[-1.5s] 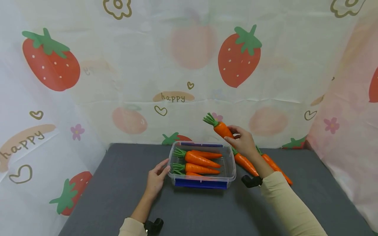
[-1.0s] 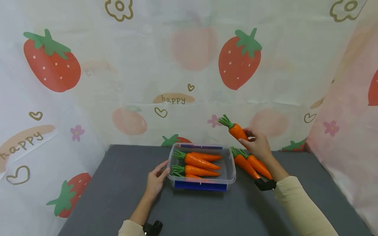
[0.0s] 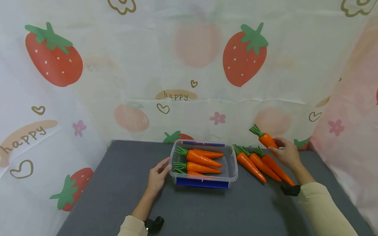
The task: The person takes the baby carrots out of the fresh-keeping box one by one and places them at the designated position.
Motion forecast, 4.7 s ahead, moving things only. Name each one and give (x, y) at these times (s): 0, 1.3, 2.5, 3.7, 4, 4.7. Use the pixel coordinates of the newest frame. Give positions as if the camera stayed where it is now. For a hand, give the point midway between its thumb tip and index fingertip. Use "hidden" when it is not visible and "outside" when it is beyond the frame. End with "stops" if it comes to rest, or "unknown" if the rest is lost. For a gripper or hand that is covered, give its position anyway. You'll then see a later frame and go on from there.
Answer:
orange carrot with green top: (270, 143) (282, 163) hidden (285, 166) stops
right hand: (262, 141) (275, 160) (253, 140) (204, 146) (199, 148) (193, 152)

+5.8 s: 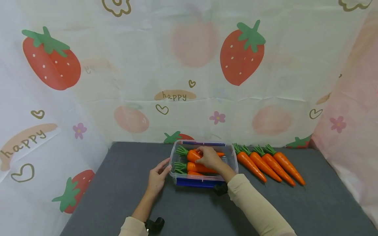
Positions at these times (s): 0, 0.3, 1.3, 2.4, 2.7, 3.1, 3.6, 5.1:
orange carrot with green top: (198, 158) (199, 158) (210, 146) (249, 154) (254, 163) (257, 172) (259, 180) (262, 186)
right hand: (193, 154) (193, 155) (204, 142) (242, 150) (247, 156) (250, 165) (250, 173) (245, 161)

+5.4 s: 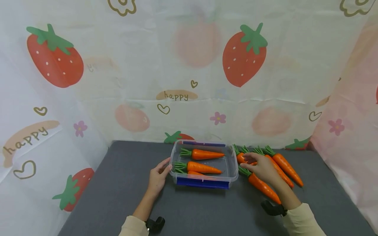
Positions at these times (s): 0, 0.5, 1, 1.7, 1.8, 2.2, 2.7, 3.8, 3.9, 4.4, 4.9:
orange carrot with green top: (201, 168) (201, 168) (201, 168) (201, 168) (201, 168) (201, 168) (199, 168) (199, 168) (199, 168) (199, 165) (202, 155)
right hand: (235, 157) (220, 155) (205, 157) (197, 161) (197, 161) (196, 159) (193, 161) (193, 163) (193, 163) (194, 159) (197, 150)

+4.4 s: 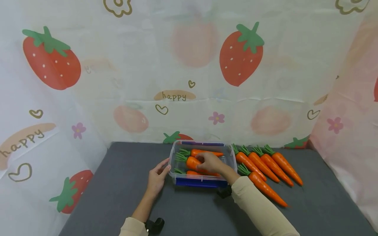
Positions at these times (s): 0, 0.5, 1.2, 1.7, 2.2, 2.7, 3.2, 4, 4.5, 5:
orange carrot with green top: (198, 165) (201, 155) (212, 147) (223, 148) (239, 153) (253, 162) (265, 170) (277, 183) (277, 186) (278, 189)
right hand: (193, 160) (196, 151) (207, 144) (218, 144) (233, 149) (247, 156) (258, 163) (269, 176) (270, 178) (271, 175)

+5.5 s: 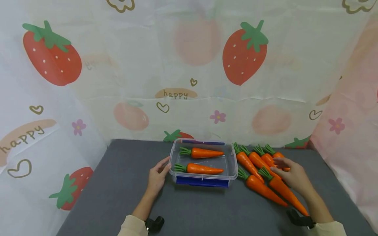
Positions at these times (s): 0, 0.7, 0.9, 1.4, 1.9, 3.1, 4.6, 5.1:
right hand: (263, 160) (236, 151) (231, 150) (216, 151) (206, 154) (194, 162) (195, 166) (196, 161)

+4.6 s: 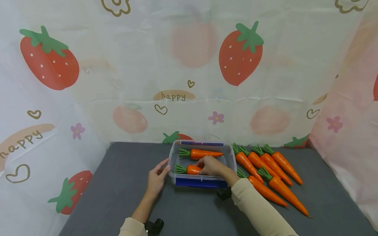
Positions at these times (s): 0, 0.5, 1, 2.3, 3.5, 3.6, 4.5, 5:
orange carrot with green top: (199, 170) (200, 166) (205, 158) (241, 151) (280, 167) (283, 170) (292, 182) (294, 186)
right hand: (194, 167) (195, 162) (201, 155) (235, 148) (271, 163) (274, 165) (283, 175) (285, 180)

